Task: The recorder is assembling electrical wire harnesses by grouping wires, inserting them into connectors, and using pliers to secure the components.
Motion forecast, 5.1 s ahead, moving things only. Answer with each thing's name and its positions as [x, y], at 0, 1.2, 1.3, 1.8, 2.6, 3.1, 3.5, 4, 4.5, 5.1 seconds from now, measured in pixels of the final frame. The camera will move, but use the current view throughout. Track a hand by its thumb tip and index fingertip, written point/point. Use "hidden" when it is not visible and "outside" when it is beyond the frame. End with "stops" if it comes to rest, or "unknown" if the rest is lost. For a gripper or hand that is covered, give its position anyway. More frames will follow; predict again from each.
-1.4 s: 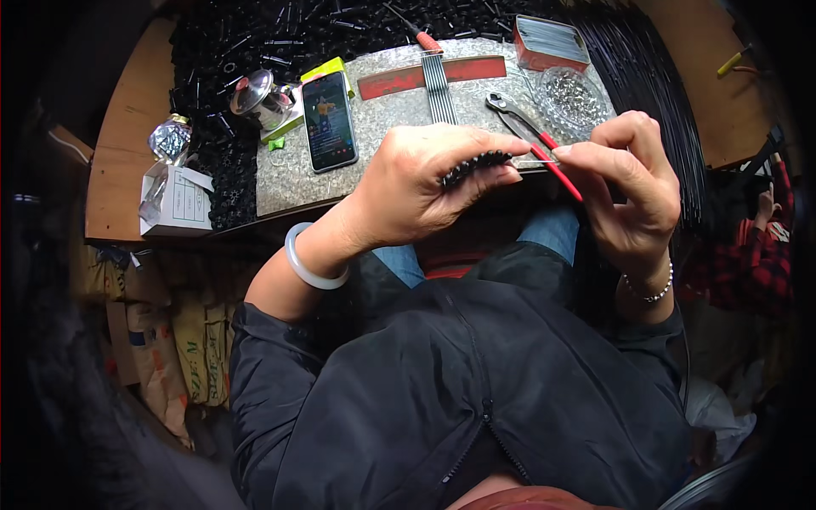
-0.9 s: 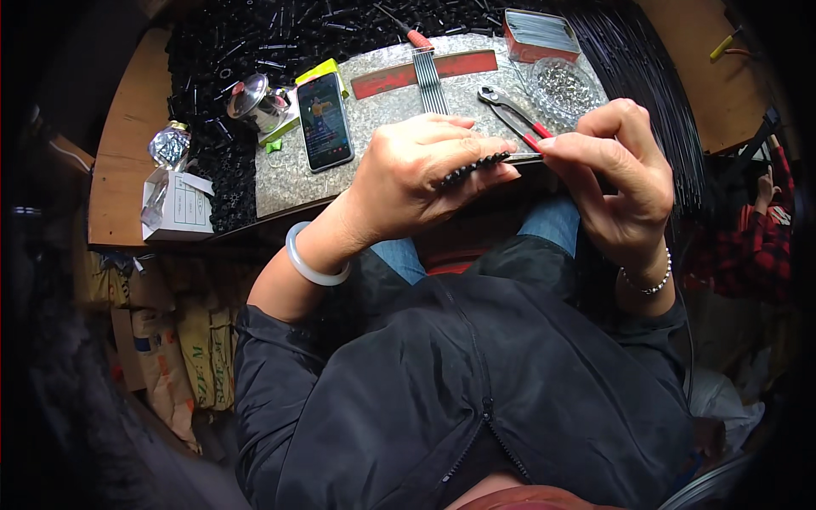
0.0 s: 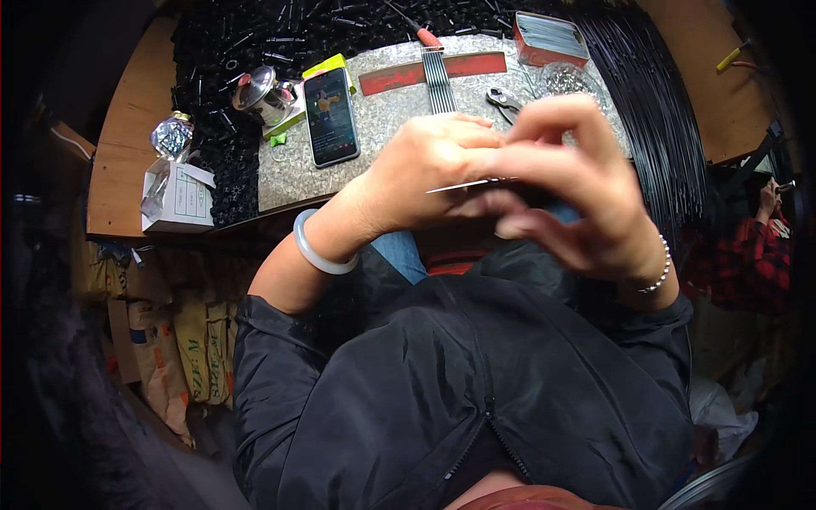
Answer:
bundle of thin black rods: [442, 106] hidden hidden hidden [465, 195] [465, 195] [462, 185] [453, 145] [599, 227] [492, 303]
thin silver wire: [465, 185] hidden hidden hidden [518, 339] [512, 309] [505, 269] [500, 174] [748, 260] [647, 232]
orange-handled awl: [421, 31] outside [445, 11] [435, 15] [437, 14] [448, 29] stops
right hand: [521, 202]/[518, 142] outside outside outside outside [469, 8]/[482, 19] [490, 17]/[490, 11] [436, 199]/[457, 171] [685, 215]/[660, 210] [456, 227]/[447, 222]

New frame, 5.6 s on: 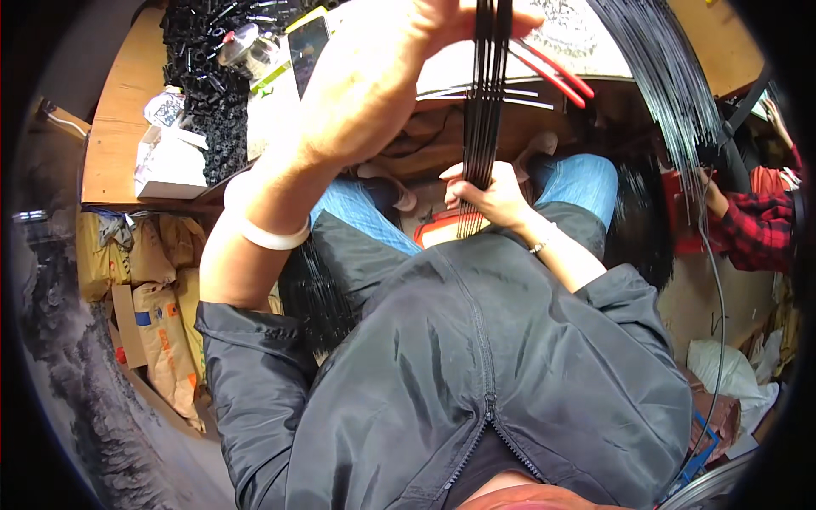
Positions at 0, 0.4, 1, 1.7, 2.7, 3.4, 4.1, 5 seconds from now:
bundle of thin black rods: [483, 121] [498, 180] [511, 249] [513, 230] [494, 266] [494, 268] [495, 263] [495, 261]
thin silver wire: [485, 92] [496, 97] [505, 103] [516, 102] [488, 119] [487, 121] [487, 115] [489, 114]
slim black plastic sleeve: hidden hidden hidden hidden [391, 101] [434, 102] [452, 101] [456, 102]
black plastic end cap: hidden hidden hidden hidden [368, 93] [397, 96] [404, 97] [406, 100]
left hand: outside [511, 255]/[590, 104] outside outside [391, 95]/[411, 86] [425, 87]/[449, 95] [446, 86]/[462, 74] [448, 92]/[465, 80]
right hand: [450, 185]/[441, 174] [484, 119]/[459, 134] [497, 120]/[474, 145] [507, 117]/[484, 143] [489, 150]/[474, 153] [485, 157]/[472, 164] [483, 149]/[471, 157] [481, 149]/[461, 152]

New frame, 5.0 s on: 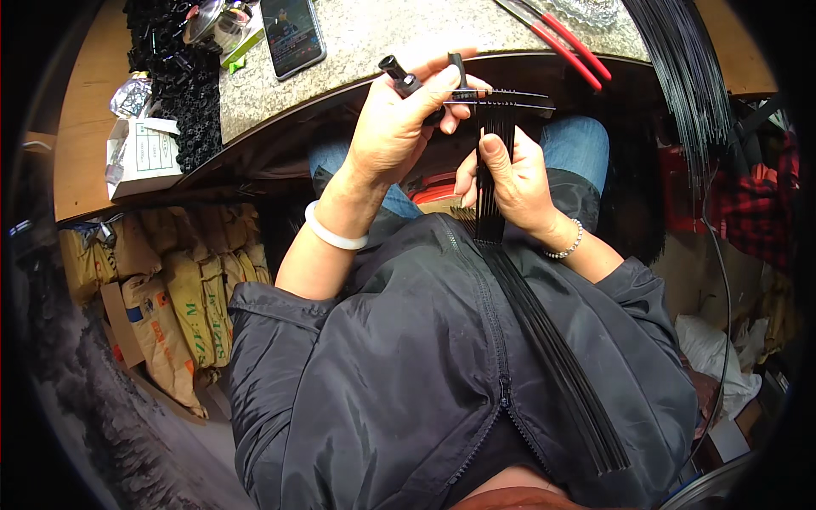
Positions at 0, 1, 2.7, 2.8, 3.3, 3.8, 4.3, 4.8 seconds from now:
thin silver wire: [497, 94] [498, 95] [503, 92] [500, 90] [491, 89] [488, 86] [483, 86] [479, 84]
slim black plastic sleeve: [459, 79] [466, 83] [473, 87] [473, 87] [471, 84] [477, 85] [471, 88] [466, 85]
black plastic end cap: [399, 75] [403, 81] [408, 95] [408, 95] [409, 85] [374, 64] [449, 29] [457, 26]
left hand: [451, 69]/[469, 53] [460, 81]/[479, 75] [465, 105]/[472, 91] [465, 105]/[472, 94] [463, 99]/[469, 101] [407, 49]/[422, 39] [426, 6]/[461, 15] outside
right hand: [488, 137]/[462, 135] [487, 139]/[461, 142] [507, 125]/[456, 135] [506, 123]/[455, 136] [508, 109]/[451, 153] [501, 106]/[467, 165] [498, 108]/[466, 164] [494, 107]/[462, 164]

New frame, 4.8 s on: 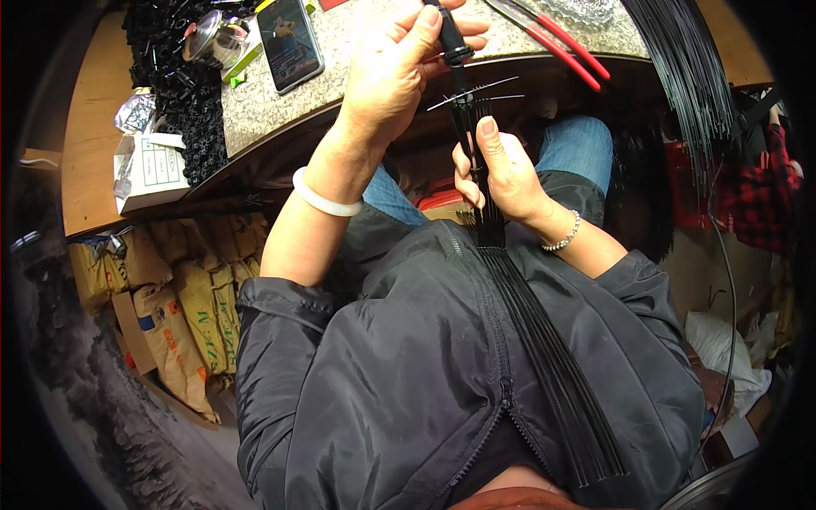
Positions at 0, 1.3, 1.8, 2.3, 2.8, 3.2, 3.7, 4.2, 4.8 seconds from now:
bundle of thin black rods: [498, 265] [499, 264] [497, 266] [494, 265] [498, 267] [481, 187] [484, 87] [437, 103] [434, 110]
thin silver wire: [474, 92] [485, 91] [484, 94] [488, 105] [497, 114] [483, 85] [477, 11] [477, 60] [431, 45]
slim black plastic sleeve: [462, 93] [470, 110] [480, 134] [486, 149] hidden hidden hidden hidden hidden
black plastic end cap: [449, 34] [457, 54] [469, 60] [480, 67] [487, 74] [468, 41] outside [434, 7] [425, 15]
left hand: [430, 9]/[450, 1] [461, 74]/[484, 80] [484, 119]/[489, 76] [482, 136]/[492, 85] [479, 144]/[494, 100] [431, 89]/[481, 80] [405, 20]/[452, 14] [447, 46]/[441, 31] [427, 51]/[428, 33]
right hand: [489, 114]/[462, 172] [493, 118]/[454, 165] [506, 116]/[473, 176] [512, 124]/[477, 185] [517, 137]/[480, 193] [494, 117]/[467, 170] [496, 55]/[457, 99] [453, 84]/[445, 71] [449, 68]/[432, 73]

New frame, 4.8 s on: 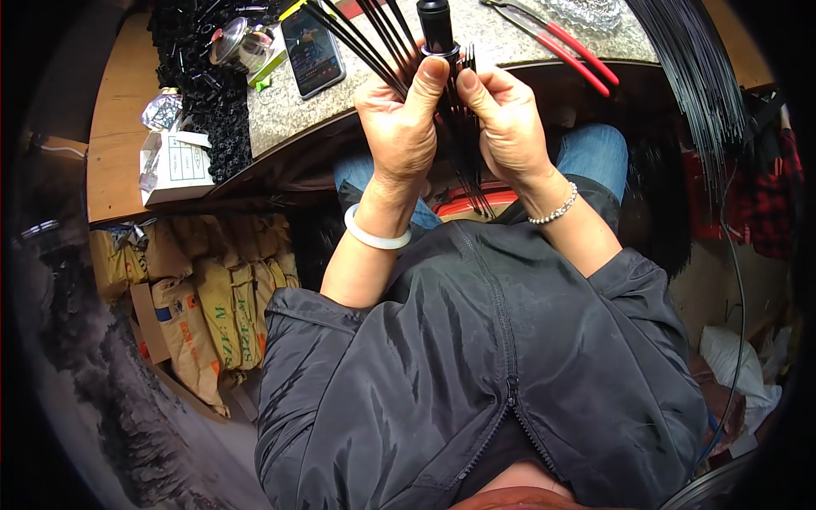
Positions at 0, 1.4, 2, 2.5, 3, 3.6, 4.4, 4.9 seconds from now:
bundle of thin black rods: [446, 115] [433, 110] [431, 113] [432, 115] [430, 115] [394, 85] [404, 102] [378, 101]
thin silver wire: [442, 54] [431, 53] [428, 54] [426, 59] [426, 67] [399, 54] [415, 74] [390, 79]
black plastic end cap: [436, 25] [411, 28] [407, 28] [407, 33] [408, 39] [352, 36] [373, 44] [336, 53]
left hand: [438, 59]/[439, 43] [417, 64]/[419, 34] [411, 65]/[416, 36] [407, 72]/[416, 36] [396, 77]/[425, 44] [436, 51]/[447, 36] [446, 58]/[453, 34] [419, 51]/[428, 25]
right hand: [460, 75]/[445, 80] [442, 80]/[434, 75] [437, 85]/[430, 78] [442, 76]/[425, 67] [438, 75]/[429, 88] [410, 151]/[425, 117] [443, 93]/[447, 82] [508, 77]/[512, 76]

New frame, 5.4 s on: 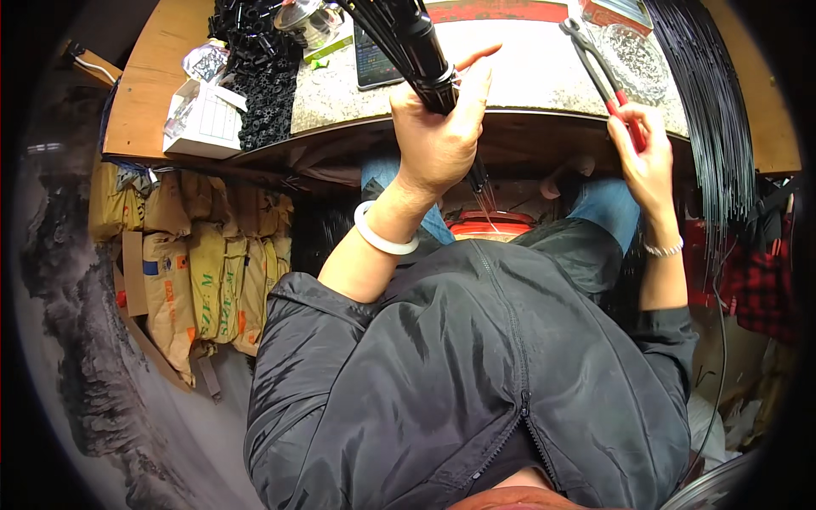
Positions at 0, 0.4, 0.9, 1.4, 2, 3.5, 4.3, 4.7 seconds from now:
bundle of thin black rods: [441, 105] [471, 117] [439, 95] [450, 98] [465, 120] [454, 96] [466, 110] [467, 114]
thin silver wire: [450, 79] [491, 95] [449, 63] [461, 63] [487, 96] [462, 60] [483, 91] [485, 96]
red-handled pliers: [603, 80] [566, 72] [564, 123] [560, 124] [556, 188] [606, 129] [564, 171] [564, 174]
black plastic end cap: [421, 46] [465, 55] [423, 31] [437, 32] [463, 61] [442, 32] [469, 56] [471, 61]
left hand: [487, 70]/[498, 60] [516, 84]/[521, 67] [470, 68]/[481, 50] [487, 75]/[491, 48] [513, 94]/[524, 74] [513, 63]/[516, 46] [518, 89]/[515, 74] [509, 78]/[525, 85]
right hand: [607, 124]/[617, 110] [529, 134]/[546, 102] [604, 182]/[611, 143] [603, 190]/[624, 166] [593, 268]/[562, 226] [603, 199]/[606, 190] [596, 223]/[581, 227] [598, 224]/[588, 237]

